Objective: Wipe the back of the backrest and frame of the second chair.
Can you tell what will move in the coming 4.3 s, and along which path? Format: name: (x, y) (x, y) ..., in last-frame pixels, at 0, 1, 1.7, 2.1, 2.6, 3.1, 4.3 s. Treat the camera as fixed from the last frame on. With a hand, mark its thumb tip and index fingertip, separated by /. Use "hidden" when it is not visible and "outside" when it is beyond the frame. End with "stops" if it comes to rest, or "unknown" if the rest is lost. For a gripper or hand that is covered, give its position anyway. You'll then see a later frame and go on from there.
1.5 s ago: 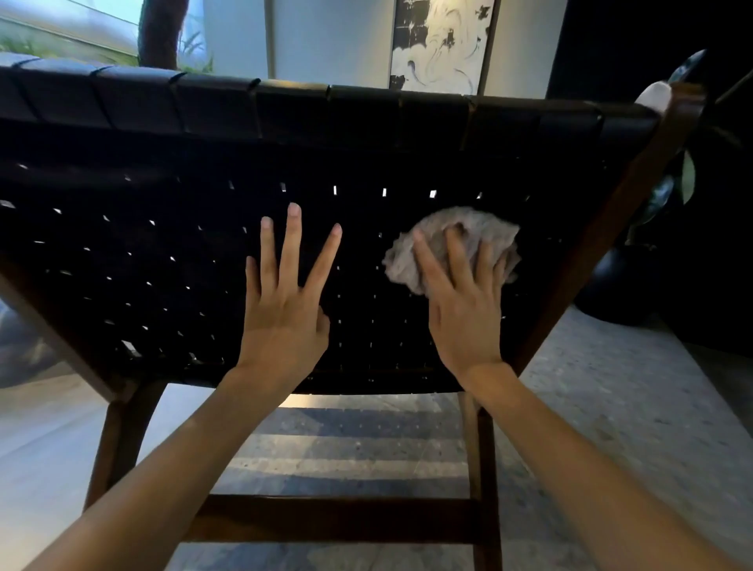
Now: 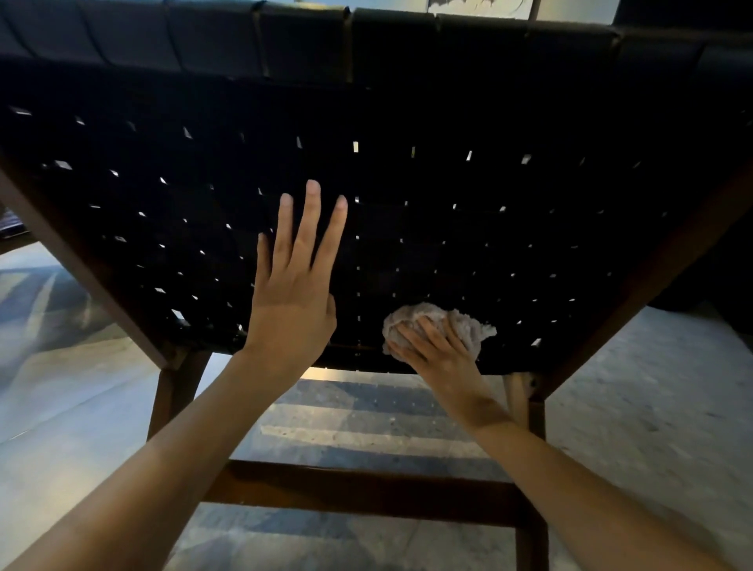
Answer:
grey cleaning cloth: (435, 332) (411, 199) (371, 323) (351, 159) (345, 188) (355, 328) (306, 234)
left hand: (320, 286)/(335, 200) (278, 274)/(288, 186) (253, 278)/(263, 182) (220, 255)/(230, 145) (220, 253)/(234, 156) (208, 255)/(236, 160) (48, 201)/outside
right hand: (437, 363)/(400, 330) (401, 222)/(349, 188) (361, 338)/(327, 334) (342, 181)/(309, 120) (336, 201)/(296, 174) (344, 352)/(316, 351) (280, 240)/(254, 232)

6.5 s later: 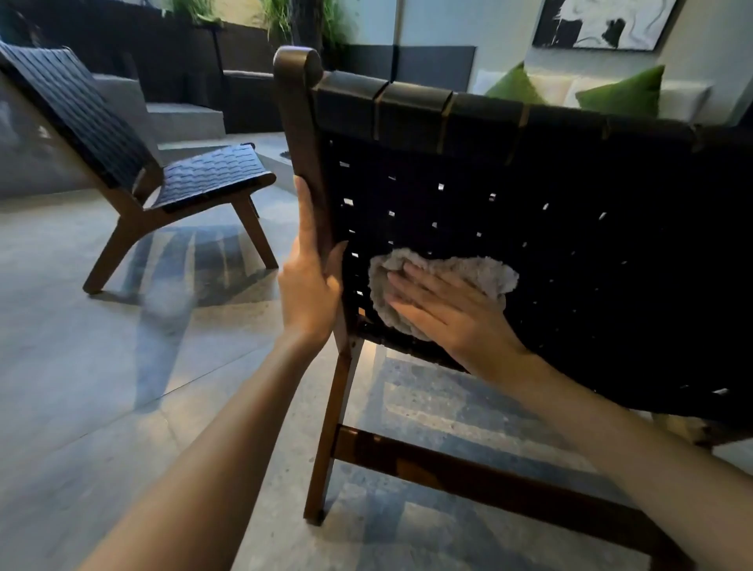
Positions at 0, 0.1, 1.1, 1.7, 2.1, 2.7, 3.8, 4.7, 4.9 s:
grey cleaning cloth: (438, 288) (449, 229) (404, 329) (373, 197) (378, 241) (393, 330) (649, 404) outside outside
left hand: (341, 243)/(290, 185) (340, 247)/(290, 186) (345, 244)/(292, 186) (303, 264)/(290, 190) (318, 284)/(299, 213) (337, 328)/(319, 273) (526, 398)/(548, 359) (570, 402)/(595, 378) (570, 400)/(595, 377)
right hand: (424, 300)/(393, 278) (430, 244)/(402, 218) (387, 344)/(373, 339) (355, 215)/(350, 169) (362, 242)/(348, 212) (372, 358)/(361, 331) (619, 411)/(600, 370) outside outside

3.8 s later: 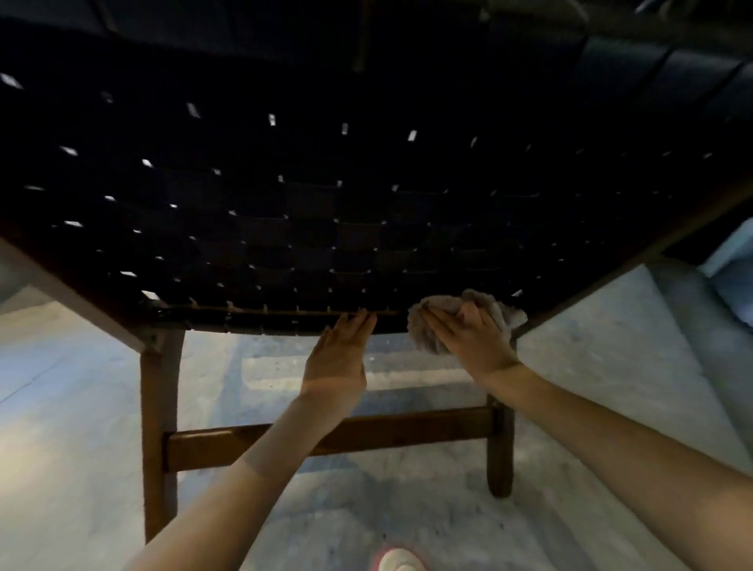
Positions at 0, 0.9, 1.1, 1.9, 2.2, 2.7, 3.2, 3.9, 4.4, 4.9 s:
grey cleaning cloth: (464, 321) (740, 215) (751, 192) (529, 328) (519, 322) (522, 329) (543, 385) (527, 425) (505, 422) (513, 373)
left hand: (357, 348)/(372, 302) (398, 340)/(419, 308) (399, 338)/(420, 308) (399, 335)/(424, 301) (397, 338)/(420, 302) (395, 341)/(420, 303) (394, 370)/(413, 318) (508, 388)/(500, 383) (511, 394)/(526, 388) (483, 344)/(475, 338)
right hand: (443, 333)/(423, 300) (748, 240)/(720, 180) outside/(745, 189) (511, 328)/(515, 292) (500, 322)/(502, 300) (508, 337)/(512, 300) (548, 413)/(544, 368) (529, 409)/(527, 393) (521, 404)/(516, 396) (544, 348)/(542, 342)

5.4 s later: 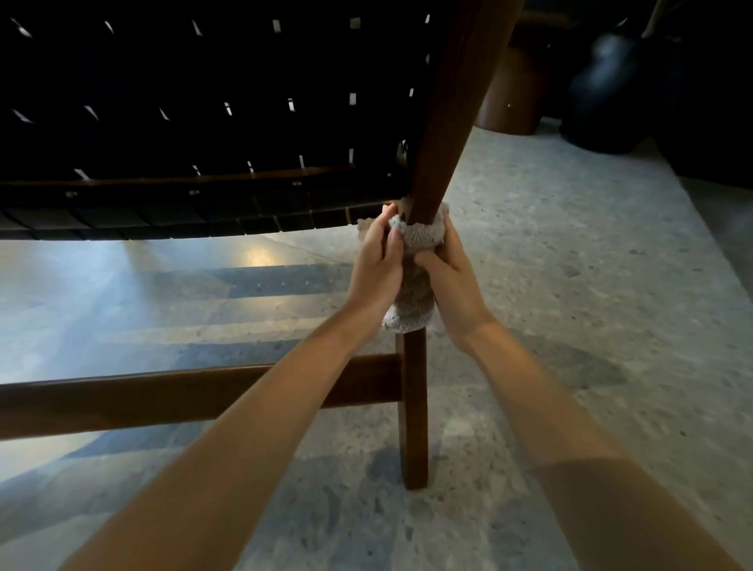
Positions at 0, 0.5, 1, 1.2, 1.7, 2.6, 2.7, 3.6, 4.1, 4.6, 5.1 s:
grey cleaning cloth: (412, 268) (412, 334) (404, 360) (395, 400) (409, 408) (345, 410) (292, 413) (271, 332) (275, 389) (283, 387) (203, 394)
left hand: (399, 228)/(402, 205) (410, 323)/(389, 280) (411, 359)/(399, 321) (414, 410)/(398, 372) (404, 413)/(413, 409) (330, 387)/(321, 356) (281, 385)/(249, 374) (146, 364)/(184, 326) (253, 378)/(255, 357) (296, 412)/(302, 348) (215, 419)/(214, 356)
right hand: (416, 254)/(427, 207) (417, 339)/(413, 312) (418, 376)/(421, 336) (420, 424)/(420, 386) (416, 419)/(418, 366) (376, 397)/(401, 381) (333, 394)/(360, 360) (350, 341)/(338, 335) (291, 421)/(316, 377) (323, 410)/(328, 353) (248, 419)/(258, 365)

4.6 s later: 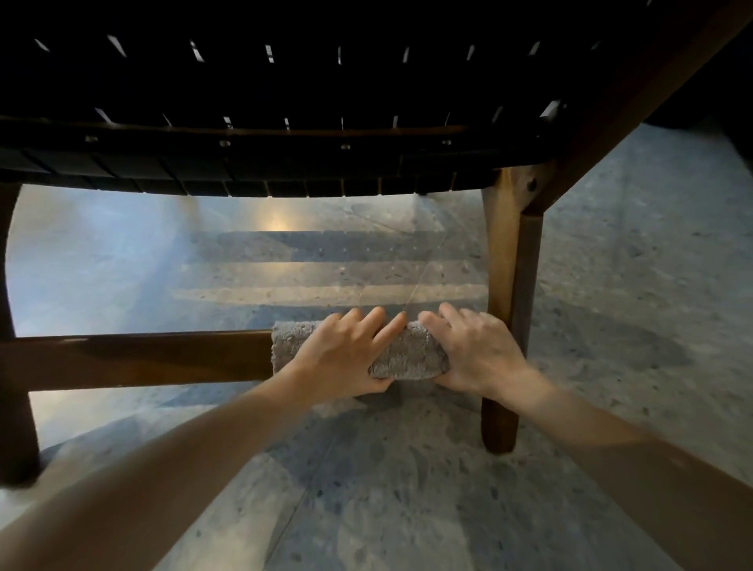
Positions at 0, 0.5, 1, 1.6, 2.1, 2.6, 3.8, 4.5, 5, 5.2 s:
grey cleaning cloth: (379, 351) (304, 353) (136, 359) (87, 362) (375, 348) (260, 358) hidden hidden hidden outside
left hand: (392, 375)/(397, 314) (316, 377)/(316, 317) (170, 382)/(150, 324) (131, 384)/(103, 343) (390, 358)/(394, 337) (264, 369)/(269, 321) unknown
right hand: (418, 374)/(424, 320) (347, 379)/(353, 328) (183, 379)/(184, 326) (113, 387)/(120, 324) (411, 357)/(418, 323) (325, 371)/(307, 310) unknown

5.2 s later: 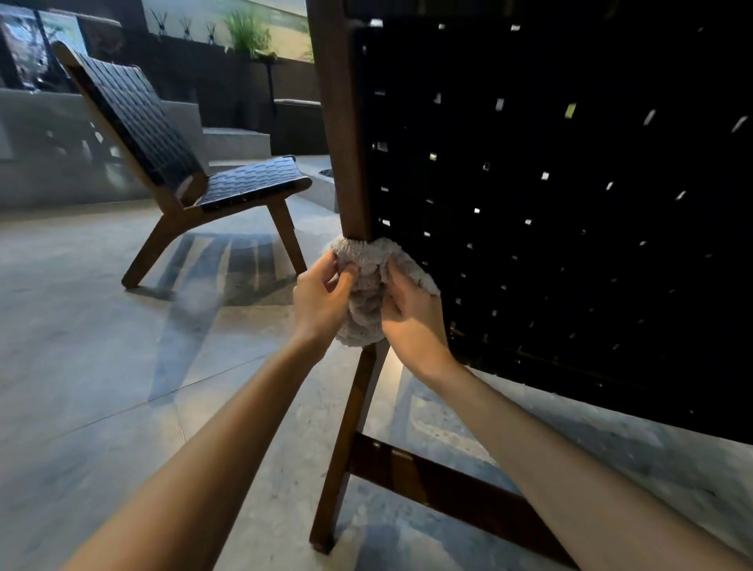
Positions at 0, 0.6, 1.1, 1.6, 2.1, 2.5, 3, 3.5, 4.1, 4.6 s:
grey cleaning cloth: (374, 290) (377, 347) (372, 380) (356, 420) (371, 382) (360, 411) (341, 470) (408, 388) (468, 358) (561, 401)
left hand: (351, 266)/(351, 245) (346, 338)/(350, 324) (365, 353)/(354, 331) (357, 407)/(355, 384) (375, 373)/(363, 330) (361, 408)/(358, 377) (326, 497)/(332, 488) (387, 397)/(377, 369) (417, 345)/(427, 320) (511, 387)/(522, 360)
right hand: (374, 284)/(385, 249) (376, 363)/(372, 344) (384, 354)/(391, 335) (370, 416)/(368, 389) (371, 379)/(398, 330) (363, 413)/(374, 370) (351, 465)/(350, 430) (447, 389)/(450, 363) (519, 351)/(518, 339) (628, 414)/(628, 401)

